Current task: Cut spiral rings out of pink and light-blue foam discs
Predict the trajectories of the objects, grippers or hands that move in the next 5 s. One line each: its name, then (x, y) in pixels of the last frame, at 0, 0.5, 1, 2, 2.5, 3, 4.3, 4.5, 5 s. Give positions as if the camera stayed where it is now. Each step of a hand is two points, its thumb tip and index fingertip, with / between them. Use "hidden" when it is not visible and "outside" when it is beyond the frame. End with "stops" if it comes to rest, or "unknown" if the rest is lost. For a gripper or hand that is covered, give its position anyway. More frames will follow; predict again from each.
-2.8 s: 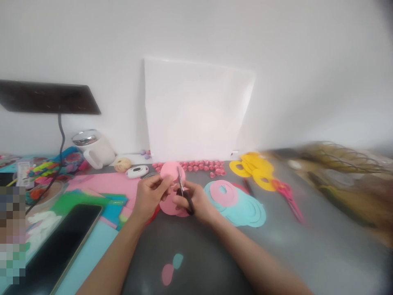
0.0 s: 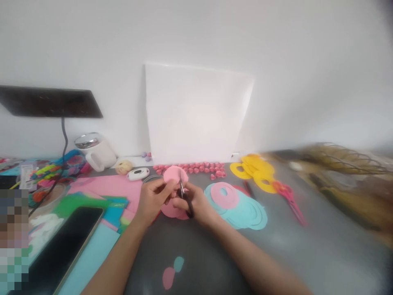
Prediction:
left hand: (175, 181)/(171, 196) (170, 178)/(168, 192) (175, 180)/(170, 193) (173, 180)/(169, 195) (176, 181)/(174, 190) (173, 179)/(168, 192) (174, 181)/(173, 192) (172, 180)/(170, 192) (167, 176)/(167, 188)

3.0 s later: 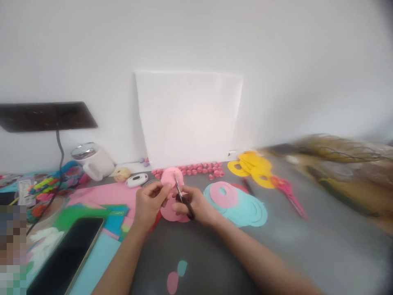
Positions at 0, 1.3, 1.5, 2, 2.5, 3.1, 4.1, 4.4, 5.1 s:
black-handled scissors: (182, 197) (182, 198) (182, 198) (183, 198) (181, 200) (181, 196) (197, 184) (201, 181) (193, 185)
pink foam spiral ring: (172, 179) (173, 180) (174, 179) (173, 180) (172, 179) (171, 184) (167, 189) (172, 187) (178, 189)
small pink foam oval cutout: hidden hidden hidden hidden hidden (168, 183) (178, 244) (182, 269) (182, 269)
left hand: (170, 184)/(167, 197) (171, 186)/(171, 197) (169, 185)/(169, 196) (165, 181)/(165, 193) (171, 185)/(170, 196) (170, 186)/(166, 200) (183, 216)/(185, 224) (171, 197)/(176, 187) (171, 193)/(177, 181)
right hand: (169, 211)/(173, 199) (168, 210)/(169, 198) (170, 210)/(171, 198) (169, 210)/(174, 201) (167, 214)/(171, 197) (170, 202)/(177, 202) unknown

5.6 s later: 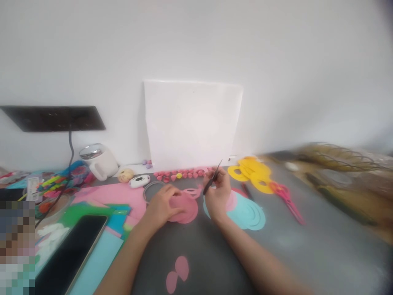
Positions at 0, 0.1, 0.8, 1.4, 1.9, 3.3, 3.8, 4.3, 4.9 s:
black-handled scissors: (212, 179) (213, 178) (195, 190) (204, 184) (191, 189) (183, 198) stops
pink foam spiral ring: (193, 193) (198, 191) (199, 189) (200, 186) hidden (206, 192) stops
pink foam disc: (182, 207) (182, 207) (181, 206) (180, 204) (169, 188) (164, 178) stops
left hand: (184, 208)/(181, 197) (187, 226)/(181, 211) (177, 225)/(179, 212) (176, 199)/(174, 209) (161, 180)/(162, 182) (173, 185)/(171, 199) (173, 185)/(171, 199) (172, 186)/(169, 201) (174, 188)/(168, 204)
right hand: (206, 176)/(211, 171) (209, 177)/(214, 170) (196, 190)/(193, 178) (212, 185)/(204, 174) (193, 191)/(188, 183) (172, 213)/(175, 198) (172, 209)/(176, 196) (170, 207)/(176, 200) (169, 208)/(178, 200)

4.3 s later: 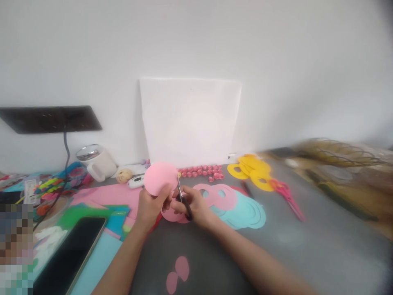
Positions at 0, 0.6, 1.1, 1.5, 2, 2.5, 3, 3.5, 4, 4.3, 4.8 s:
pink foam disc: (161, 180) (163, 181) (163, 180) (164, 181) (165, 179) (165, 178) stops
right hand: (168, 208)/(175, 200) (167, 209)/(176, 201) (168, 207)/(174, 198) (169, 206)/(177, 198) (170, 203)/(177, 197) (169, 203)/(176, 197) (170, 202)/(179, 196) (172, 199)/(177, 195) (171, 200)/(176, 195) (172, 199)/(179, 194) (174, 194)/(178, 194)

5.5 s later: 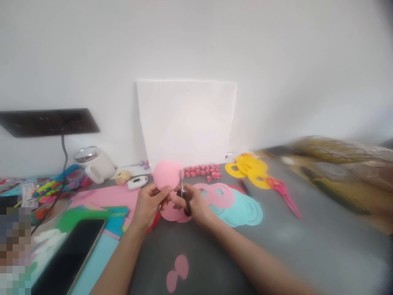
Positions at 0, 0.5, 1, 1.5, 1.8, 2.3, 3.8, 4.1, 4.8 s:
right hand: (169, 199)/(175, 193) (172, 196)/(176, 192) (172, 195)/(177, 194) (169, 201)/(178, 184) stops

